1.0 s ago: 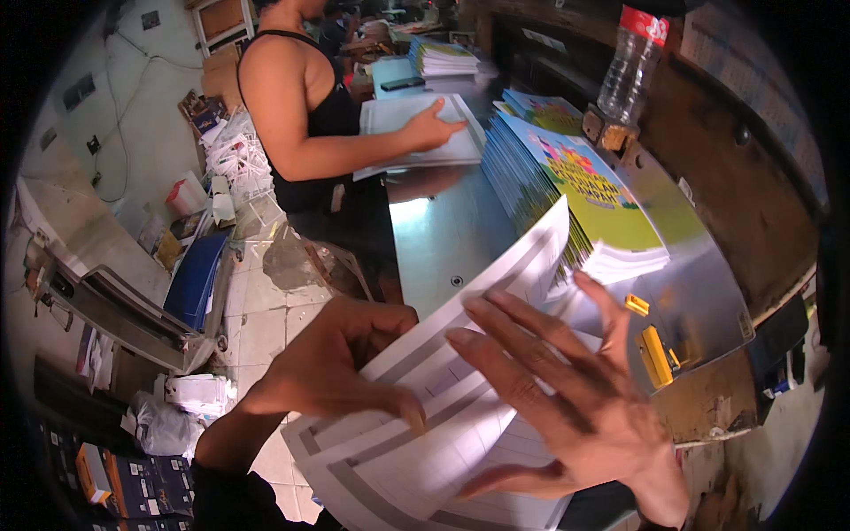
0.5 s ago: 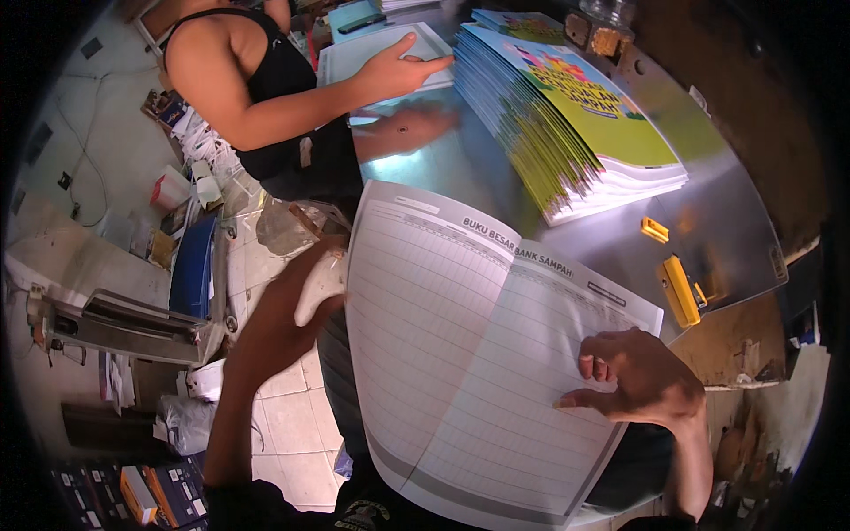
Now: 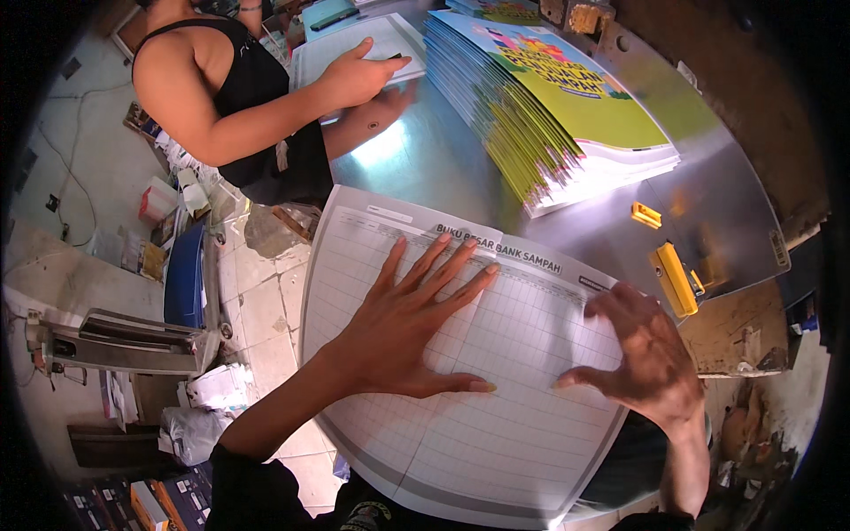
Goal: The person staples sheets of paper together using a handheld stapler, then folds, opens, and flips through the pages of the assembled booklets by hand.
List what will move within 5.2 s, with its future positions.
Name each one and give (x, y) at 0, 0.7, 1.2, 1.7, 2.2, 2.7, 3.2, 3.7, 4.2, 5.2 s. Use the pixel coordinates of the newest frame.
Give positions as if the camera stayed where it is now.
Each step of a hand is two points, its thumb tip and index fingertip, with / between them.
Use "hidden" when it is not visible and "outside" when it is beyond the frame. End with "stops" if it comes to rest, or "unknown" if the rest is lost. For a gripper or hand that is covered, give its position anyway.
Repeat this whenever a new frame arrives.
white ruled ledger booklet: (458, 356) (467, 352) (401, 334) (421, 349) (442, 321) (470, 349) (506, 340) (499, 342) (503, 336) (497, 335)
left hand: (479, 396)/(491, 273) (334, 281)/(327, 279) (295, 333)/(280, 317) (363, 355)/(308, 333) (296, 256)/(291, 278) (355, 291)/(349, 241) (514, 357)/(540, 280) (650, 346)/(652, 328) (656, 339)/(651, 323) (654, 340)/(652, 321)

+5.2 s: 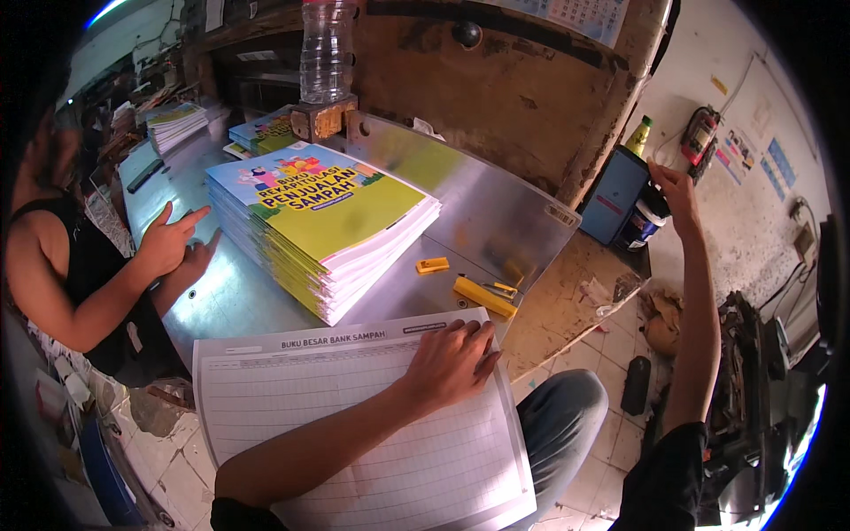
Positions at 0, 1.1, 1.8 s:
right hand: (648, 162)/(644, 168) (643, 149)/(635, 157) (698, 159)/(660, 180)

